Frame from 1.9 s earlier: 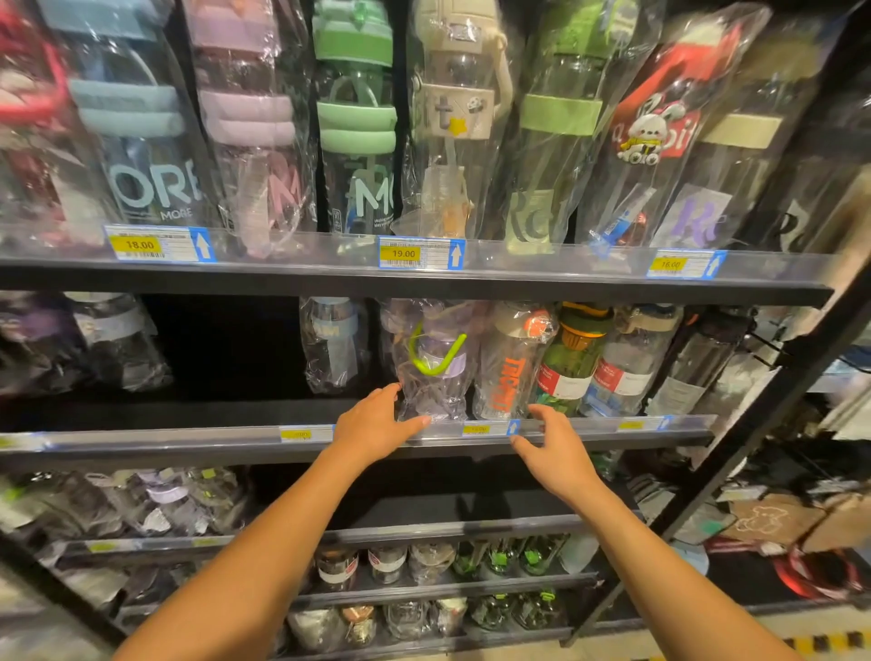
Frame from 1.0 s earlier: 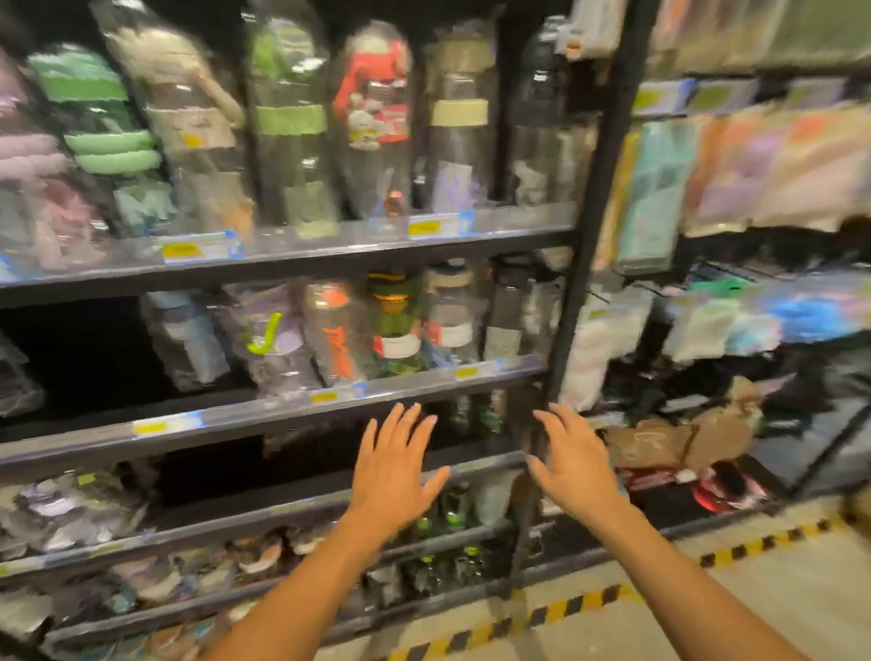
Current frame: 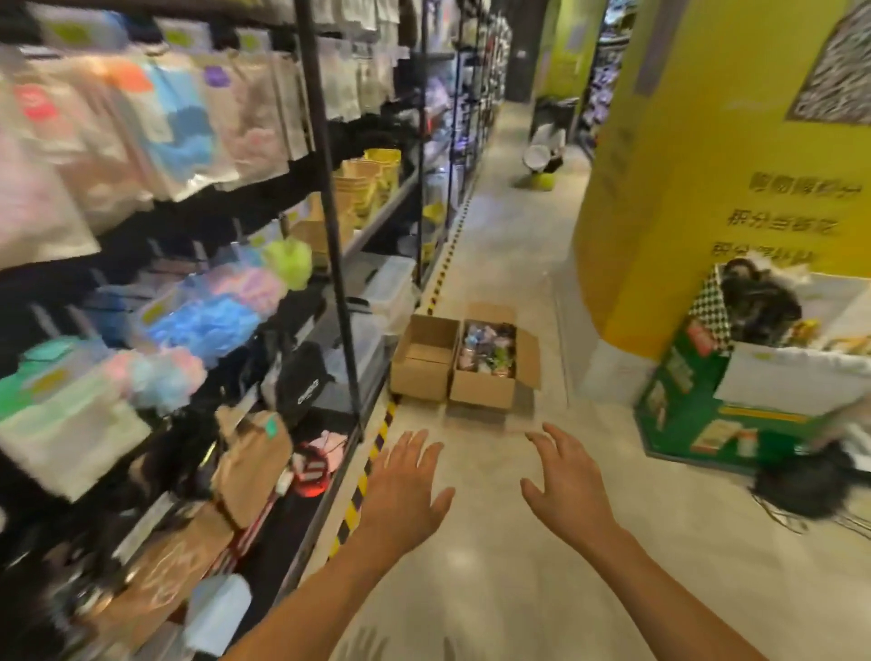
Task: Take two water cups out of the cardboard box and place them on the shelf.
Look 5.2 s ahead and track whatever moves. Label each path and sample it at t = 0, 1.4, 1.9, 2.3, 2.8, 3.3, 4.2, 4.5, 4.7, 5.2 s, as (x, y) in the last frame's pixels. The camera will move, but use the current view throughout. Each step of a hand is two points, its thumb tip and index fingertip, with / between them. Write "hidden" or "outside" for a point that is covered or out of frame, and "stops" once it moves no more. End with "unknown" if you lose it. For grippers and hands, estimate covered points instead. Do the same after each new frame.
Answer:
clear bottle with pink lid and strap, in plastic wrap: hidden (467, 359) (467, 359) (467, 359) (467, 359) (460, 347) (445, 323) (431, 332) (429, 332) (430, 322)
left hand: (454, 484)/(440, 438) (472, 309)/(467, 307) (472, 305)/(469, 302) (469, 333)/(467, 325) (464, 361)/(466, 354) (466, 363)/(468, 356) (445, 323)/(437, 322) (433, 334)/(421, 328) (430, 336)/(422, 328) (431, 326)/(424, 318)
right hand: (520, 479)/(530, 432) (495, 306)/(498, 301) (490, 300)/(489, 297) (484, 323)/(484, 320) (482, 342)/(482, 338) (483, 342)/(482, 338) (472, 345)/(471, 339) (467, 352)/(467, 342) (468, 353)/(466, 344) (467, 334)/(472, 329)

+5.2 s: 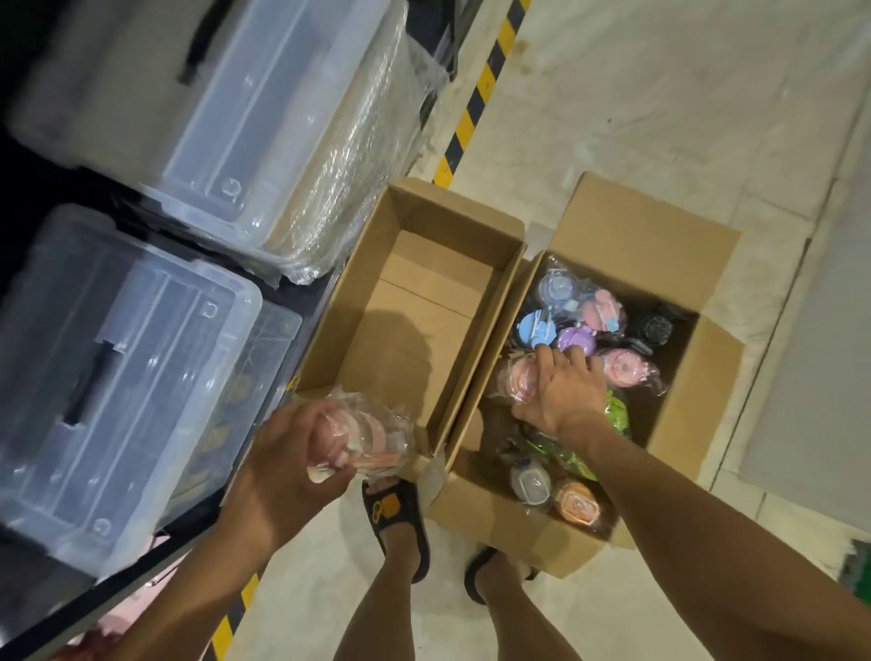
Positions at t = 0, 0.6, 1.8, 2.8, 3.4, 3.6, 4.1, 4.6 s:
clear bottle with pink lid and strap, in plastic wrap: (358, 436) (192, 658) hidden hidden hidden hidden hidden hidden
clear bottle with pink lid and bunny band, in plastic wrap: (520, 380) (711, 438) hidden hidden hidden hidden hidden hidden
left hand: (352, 468)/(335, 410) outside/(161, 215) unknown

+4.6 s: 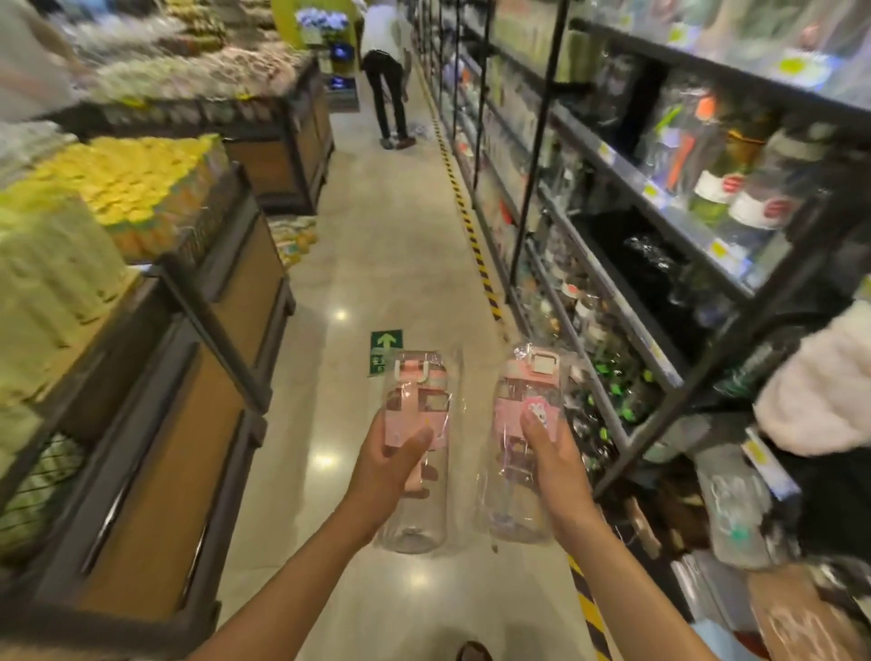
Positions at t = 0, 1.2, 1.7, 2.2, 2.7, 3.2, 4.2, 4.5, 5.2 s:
clear bottle with pink lid and strap, in plastic wrap: (416, 450) (339, 213) (399, 159) (491, 150) (547, 149) (566, 149) (572, 147) (571, 142) (579, 131)
clear bottle with pink lid and bunny band, in plastic wrap: (524, 440) (395, 189) (447, 147) (520, 136) (559, 138) (580, 120) (638, 116) (644, 119) (646, 121)
left hand: (432, 431)/(418, 412) (341, 188)/(334, 193) (403, 135)/(397, 140) (492, 123)/(493, 126) (538, 114)/(551, 116) (554, 112)/(570, 118) (563, 112)/(578, 116) (563, 107)/(577, 113) (560, 104)/(576, 111)
right hand: (524, 416)/(528, 398) (391, 175)/(400, 180) (444, 133)/(453, 141) (521, 122)/(534, 129) (563, 132)/(572, 133) (575, 103)/(602, 124) (617, 123)/(647, 117) (625, 115)/(652, 127) (618, 128)/(655, 133)

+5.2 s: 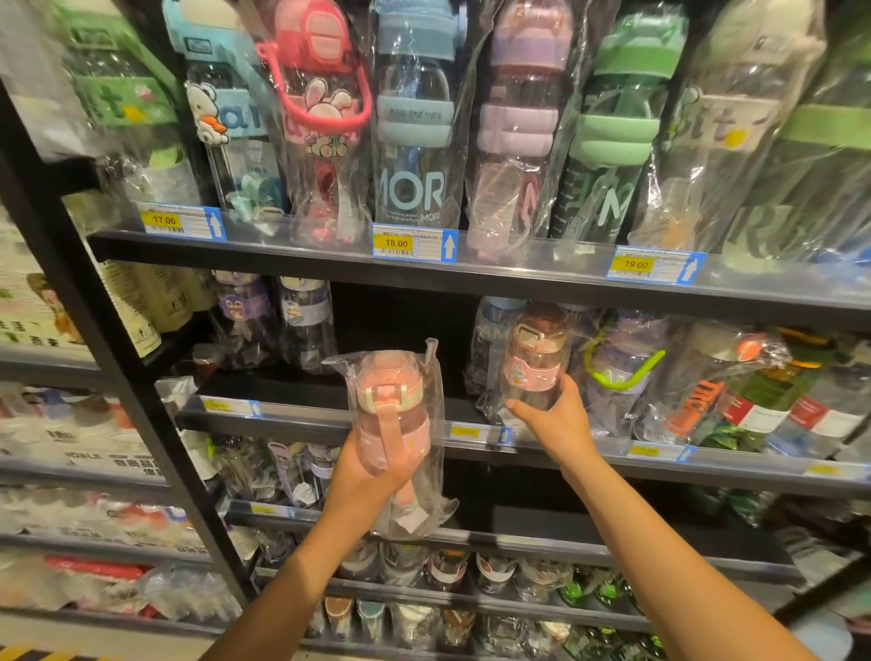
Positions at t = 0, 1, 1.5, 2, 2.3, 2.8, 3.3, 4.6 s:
clear bottle with pink lid and strap, in plastic wrap: (396, 436) (435, 365) (444, 358) (448, 361) (447, 363) (434, 365) (434, 365) hidden
left hand: (419, 461)/(399, 426) (466, 402)/(430, 361) (466, 387)/(436, 362) (465, 398)/(436, 366) (451, 411)/(412, 360) (502, 501)/(470, 432) outside/(866, 602) outside
right hand: (504, 400)/(554, 372) (537, 468)/(572, 422) (539, 468)/(572, 423) (538, 465)/(569, 423) (542, 457)/(567, 416) (649, 524)/(663, 476) outside outside

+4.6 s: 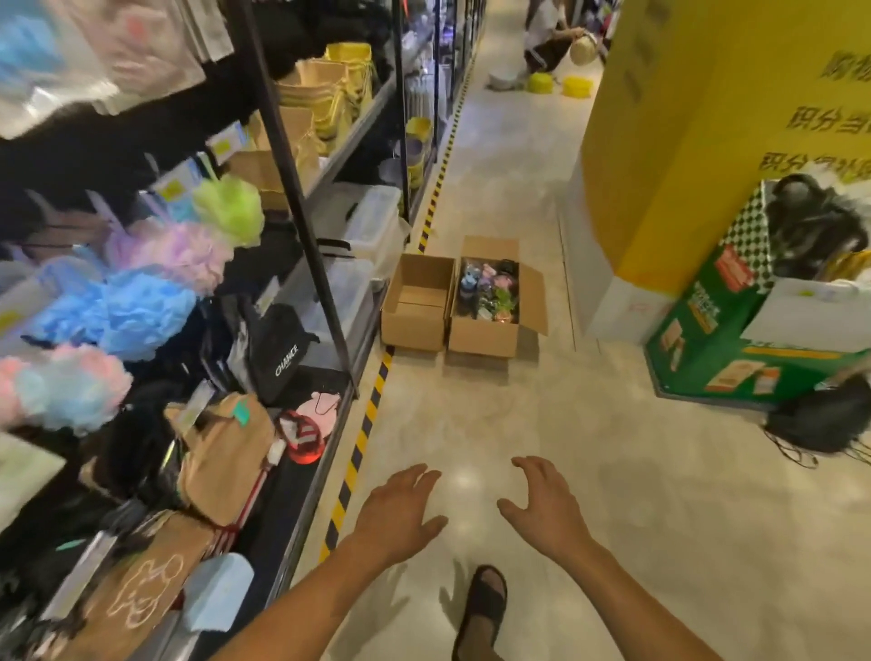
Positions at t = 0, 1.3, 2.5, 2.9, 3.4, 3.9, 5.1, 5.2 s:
blue bottle with white lettering: (468, 284) (468, 284) (468, 284) (471, 282) (453, 255) (429, 259) (430, 210) (430, 191)
clear bottle with lavender lid and band, in plastic wrap: hidden (470, 274) (470, 274) (470, 274) (470, 274) (469, 274) (469, 223) (466, 206)
left hand: (446, 515)/(436, 467) (457, 206)/(455, 195) (472, 279)/(468, 266) (470, 281)/(465, 272) (451, 251)/(443, 244) (434, 258)/(424, 247) (437, 203)/(428, 202) (439, 180)/(431, 182)
right hand: (500, 501)/(514, 460) (483, 207)/(489, 199) (483, 278)/(485, 272) (482, 275)/(482, 269) (479, 259)/(482, 254) (468, 271)/(473, 264) (471, 212)/(474, 204) (473, 191)/(472, 183)

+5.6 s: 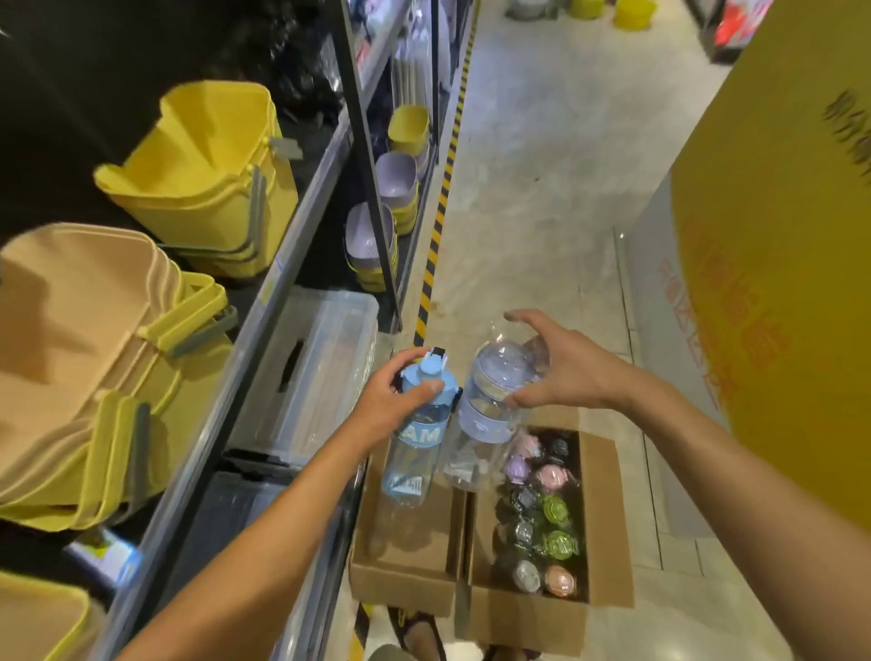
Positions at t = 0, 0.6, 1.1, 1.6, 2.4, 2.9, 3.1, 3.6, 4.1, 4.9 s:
blue bottle with white lettering: (419, 429) (413, 430) (396, 424) (403, 515) outside hidden hidden hidden hidden hidden
clear bottle with lavender lid and band, in plastic wrap: (489, 409) (476, 399) (466, 403) (458, 458) outside hidden hidden hidden hidden hidden
left hand: (445, 385)/(431, 356) (395, 339)/(400, 336) (388, 394)/(399, 378) (375, 477)/(381, 456) outside unknown
right hand: (506, 408)/(503, 314) (460, 334)/(493, 303) (467, 364)/(456, 324) (458, 436)/(438, 418) outside unknown

